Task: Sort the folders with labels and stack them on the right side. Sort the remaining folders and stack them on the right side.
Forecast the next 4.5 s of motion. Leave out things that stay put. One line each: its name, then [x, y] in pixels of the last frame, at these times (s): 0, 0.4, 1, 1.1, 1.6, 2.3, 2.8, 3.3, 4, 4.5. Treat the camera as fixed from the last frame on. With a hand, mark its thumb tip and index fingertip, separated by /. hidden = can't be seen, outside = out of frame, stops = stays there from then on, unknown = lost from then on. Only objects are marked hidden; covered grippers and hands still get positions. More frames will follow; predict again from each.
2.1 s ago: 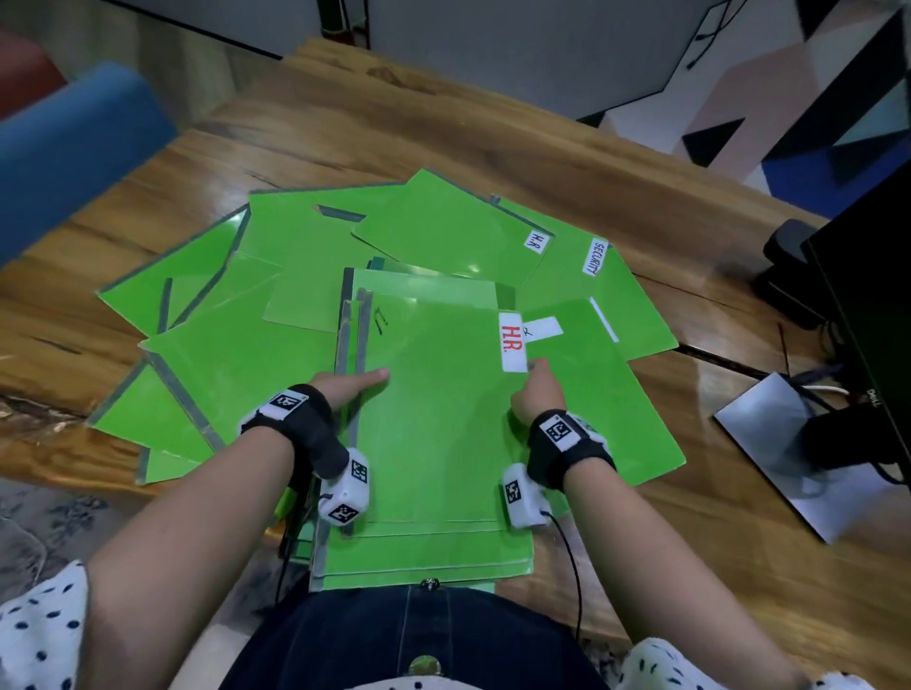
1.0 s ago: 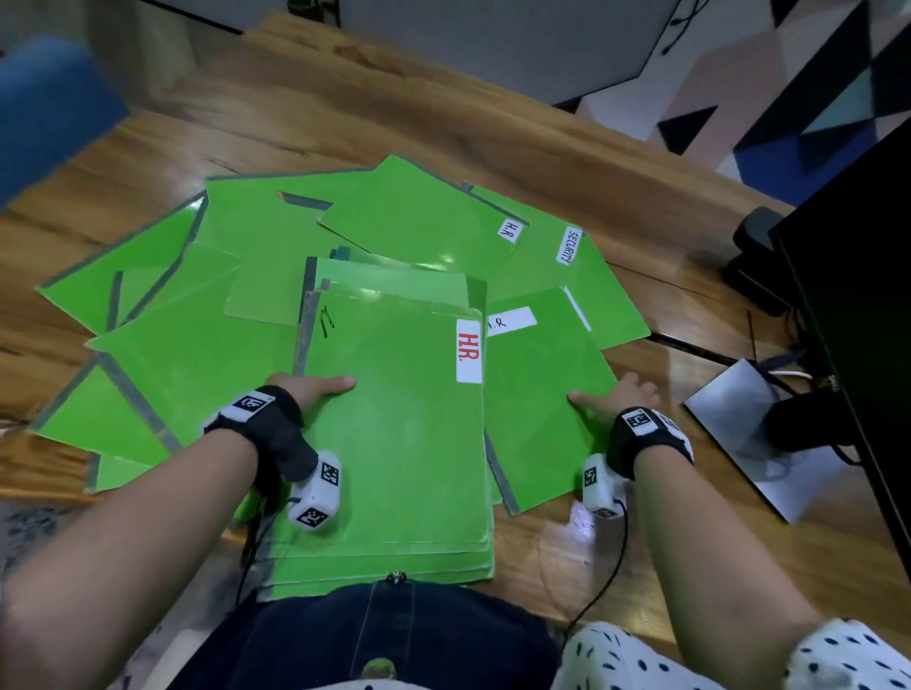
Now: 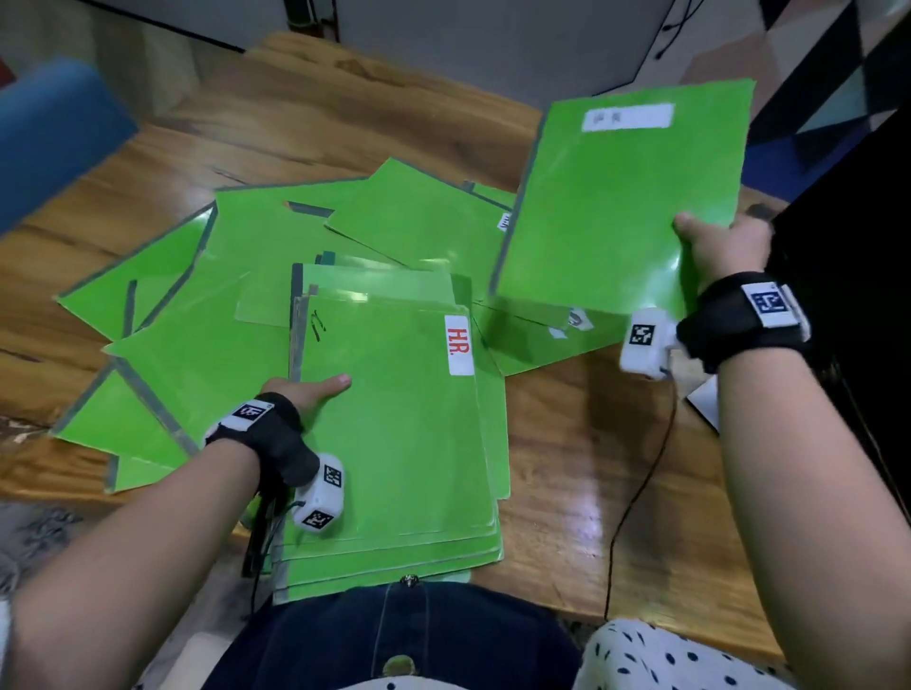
stack of green folders: [387, 427] [390, 428] [388, 428] [391, 430] [393, 434] [368, 480] [377, 491] [332, 453] [405, 419] [492, 401]
green folder with wide handwritten H.R label: [626, 199] [519, 299] [534, 300] [555, 302] [629, 237] [523, 365] [460, 379] [437, 440] [409, 414] [492, 395]
green folder with small white labels: [548, 339] [548, 339] [661, 278] [686, 253] [556, 313] [400, 386] [376, 385] [341, 459] hidden hidden
left hand: [351, 382]/[294, 402] [351, 383]/[294, 401] [351, 383]/[294, 398] [352, 383]/[294, 398] [355, 388]/[296, 401] [352, 383]/[295, 398] [351, 386]/[295, 398] [357, 359]/[301, 399] [372, 359]/[319, 383] [420, 313]/[409, 331]
right hand: [670, 213]/[693, 223] [548, 384]/[545, 335] [559, 337]/[569, 337] [599, 322]/[606, 331] [672, 274]/[701, 269] [588, 378]/[587, 368] [515, 401]/[539, 409] [501, 442]/[510, 436] [467, 385]/[499, 388] [544, 373]/[560, 379]

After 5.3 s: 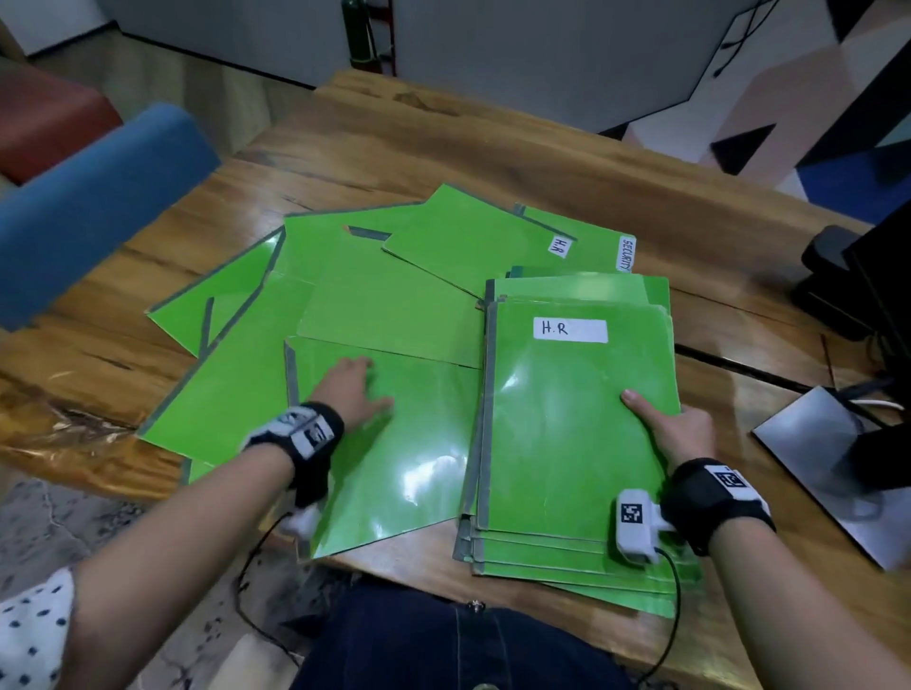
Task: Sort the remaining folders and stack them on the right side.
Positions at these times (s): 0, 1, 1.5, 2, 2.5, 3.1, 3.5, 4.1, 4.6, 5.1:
stack of green folders: [581, 434] [592, 432] [593, 428] [592, 433] [590, 432] [590, 432] [593, 435] [576, 450] [576, 486] [552, 450]
plain pale green folder: [396, 302] [366, 372] [397, 386] [395, 420] [379, 420] [366, 347] [377, 422] [428, 322] [519, 384] [548, 420]
plain glossy green folder: [391, 441] [413, 486] [413, 486] [413, 486] [313, 545] hidden hidden hidden hidden hidden
left hand: [396, 402]/[373, 363] [347, 487]/[329, 504] [355, 378]/[316, 338] [329, 388]/[289, 364] [291, 358]/[296, 367] [284, 356]/[274, 342] [299, 445]/[280, 430] [357, 282]/[349, 261] [445, 361]/[439, 341] [470, 414]/[463, 387]
right hand: [621, 394]/[642, 417] [634, 394]/[673, 431] [635, 388]/[672, 425] [634, 389]/[676, 426] [628, 390]/[674, 424] [628, 392]/[672, 425] [630, 396]/[671, 427] [610, 414]/[653, 447] [655, 400]/[651, 433] [613, 408]/[640, 443]

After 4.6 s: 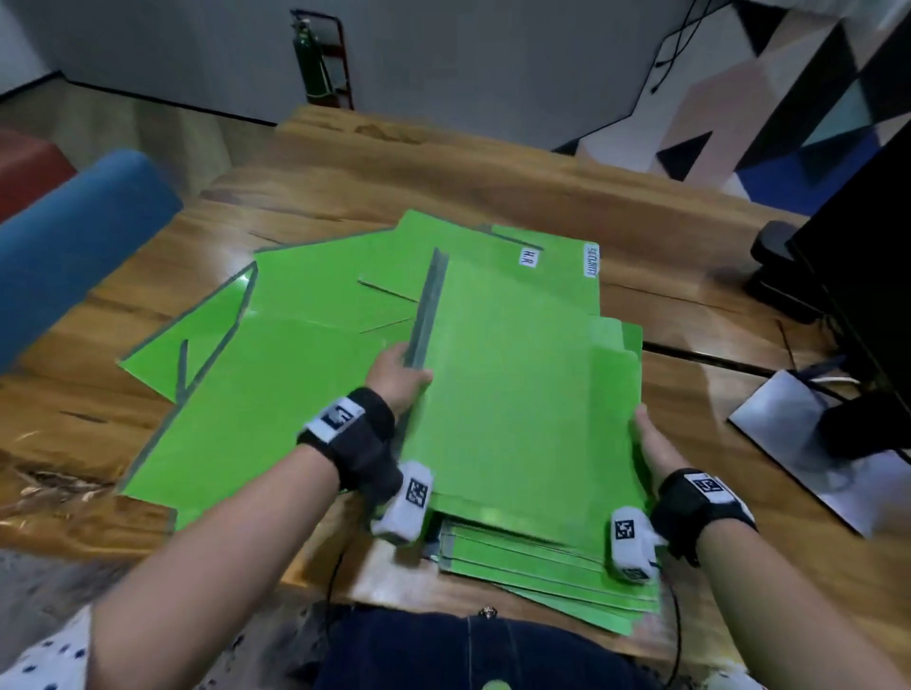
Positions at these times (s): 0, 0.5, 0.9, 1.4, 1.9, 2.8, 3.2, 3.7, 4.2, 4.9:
stack of green folders: [569, 491] [543, 457] [547, 454] [551, 451] [554, 449] [608, 463] [622, 472] [619, 470] [616, 475] [568, 462]
plain pale green folder: [505, 396] [538, 429] [549, 429] [552, 425] [555, 426] [609, 444] [628, 447] [625, 448] [624, 446] [568, 440]
plain green folder with grey spine: [249, 420] [249, 420] [258, 412] [321, 431] [369, 386] [439, 309] [488, 426] [476, 430] [490, 441] [460, 257]
plain shiny green folder: hidden [419, 435] [419, 435] [419, 435] [419, 435] [419, 435] [418, 408] [416, 374] [414, 339] [426, 431]
left hand: [430, 380]/[422, 362] [460, 430]/[450, 405] [356, 409]/[301, 383] [304, 431]/[238, 402] [323, 370]/[289, 359] [401, 319]/[375, 282] [439, 421]/[394, 409] [426, 426]/[390, 422] [452, 422]/[411, 400] [423, 242]/[408, 221]
right hand: [634, 397]/[634, 430] [596, 409]/[625, 442] [587, 422]/[634, 445] [589, 423]/[638, 446] [594, 423]/[646, 444] [641, 436]/[679, 464] [642, 438]/[682, 463] [642, 440]/[687, 464] [638, 443]/[676, 471] [604, 431]/[636, 458]

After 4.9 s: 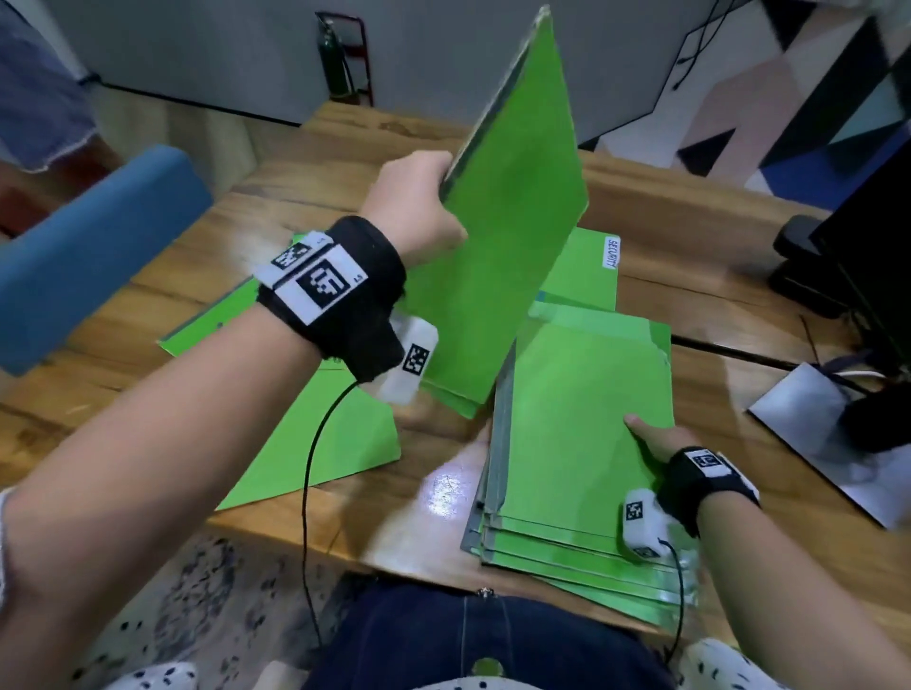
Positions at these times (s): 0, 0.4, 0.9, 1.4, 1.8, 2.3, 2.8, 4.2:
stack of green folders: [587, 448] [610, 462] [576, 454] [572, 453] stops
plain green folder with grey spine: [498, 228] [508, 396] [572, 435] stops
plain shiny green folder: [455, 401] [589, 429] hidden hidden hidden hidden hidden hidden
plain light green folder with grey spine: [314, 318] [314, 318] [314, 318] [314, 318] [314, 318] [337, 384] [348, 386] [269, 229]
plain green folder with grey spine: [335, 434] [335, 434] [335, 434] [335, 434] [293, 397] [253, 417] [243, 389] [239, 159]
left hand: [455, 224]/[443, 202] [460, 388]/[427, 352] [513, 429]/[474, 391] [501, 405]/[479, 387] [373, 392]/[329, 359] [327, 390]/[281, 374] [336, 413]/[289, 413] [211, 246]/[187, 217]
right hand: [623, 417]/[655, 446] [665, 394]/[659, 435] [642, 397]/[650, 432] [613, 410]/[641, 442] [607, 407]/[638, 442] stops

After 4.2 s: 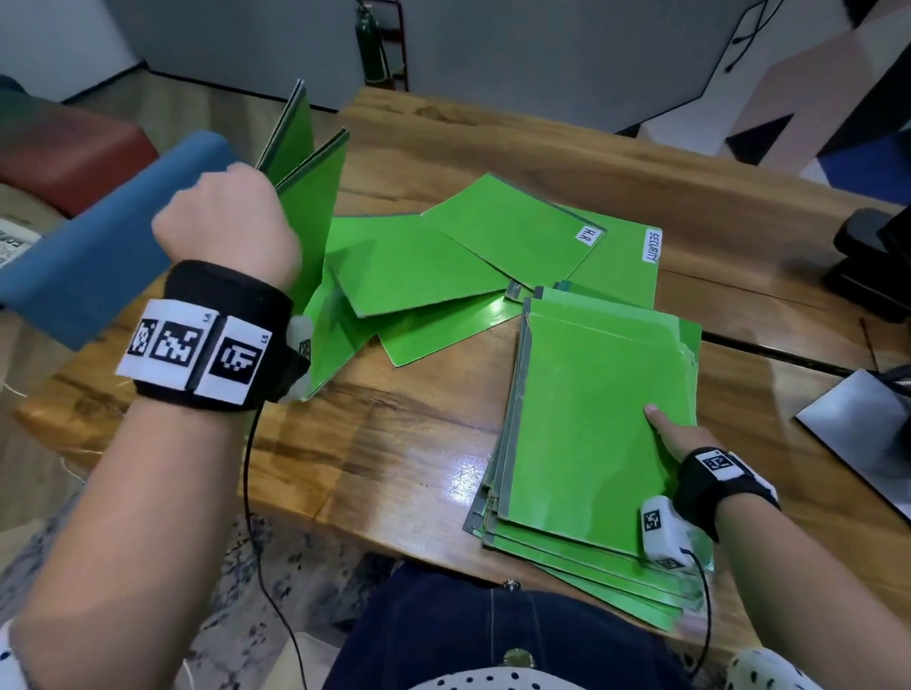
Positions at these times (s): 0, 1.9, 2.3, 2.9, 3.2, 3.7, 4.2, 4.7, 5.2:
plain light green folder with grey spine: [313, 213] [603, 413] stops
unlabelled green folder: [406, 263] [404, 286] [402, 285] [384, 323] [383, 334] [426, 367] [431, 367] [449, 254] [424, 304]
green folder labelled ADMIN: [444, 327] [444, 327] [460, 297] [468, 322] [471, 332] [429, 311] stops
left hand: [256, 230]/[233, 200] [405, 349]/[391, 351] [413, 375]/[398, 363] [427, 414]/[412, 425] [437, 421]/[430, 438] [425, 374]/[400, 354] [385, 376]/[347, 354] [355, 289]/[362, 275] [343, 348]/[313, 322]

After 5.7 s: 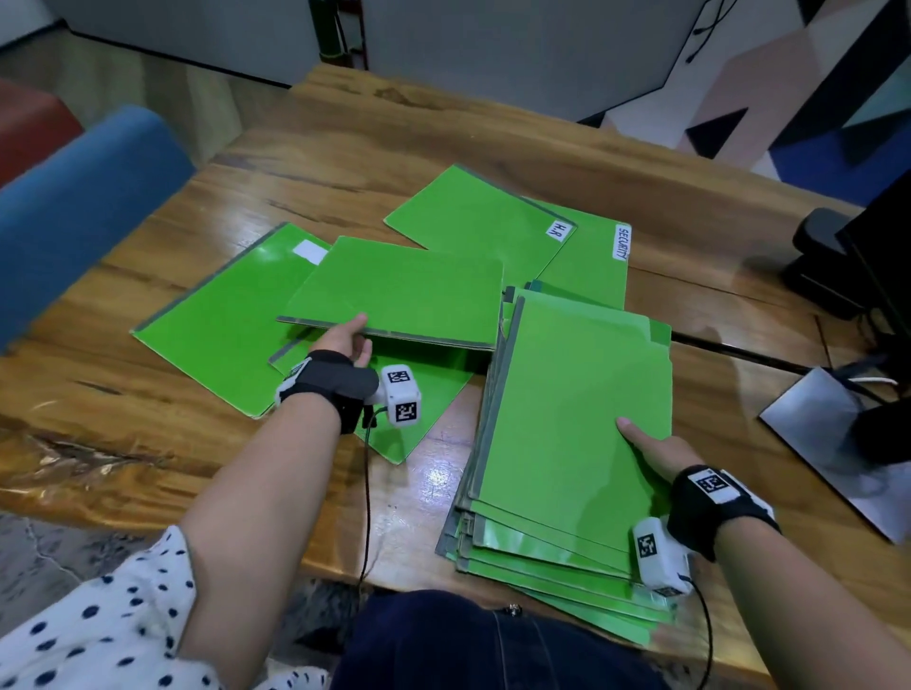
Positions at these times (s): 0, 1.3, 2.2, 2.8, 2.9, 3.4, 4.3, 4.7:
stack of green folders: [572, 452] [578, 453] [601, 465] [566, 461] [564, 461] [567, 460] [569, 470] [573, 470]
unlabelled green folder: [399, 292] [398, 383] [489, 421] [566, 468] [564, 471] [567, 463] [566, 475] [573, 479]
green folder labelled ADMIN: [420, 381] [398, 285] [598, 370] [573, 342] [568, 341] [563, 341] [579, 337] [578, 335]
green folder with blank white label: [228, 320] [228, 320] [228, 320] [228, 320] [228, 320] [284, 332] [367, 333] [367, 333]
green folder with small H.R label: [481, 223] [481, 223] [481, 223] [481, 223] [481, 223] [481, 223] [489, 237] [468, 237]
left hand: [362, 315]/[359, 328] [357, 336]/[330, 324] [426, 369]/[401, 347] [509, 386]/[487, 386] [465, 357]/[450, 372] [372, 401]/[319, 393] [494, 286]/[502, 255] [494, 278]/[485, 278]
right hand: [617, 419]/[657, 449] [615, 419]/[655, 452] [639, 414]/[653, 447] [632, 413]/[648, 446] [629, 413]/[649, 446] [627, 409]/[650, 444] [616, 401]/[648, 439] [621, 407]/[652, 444]

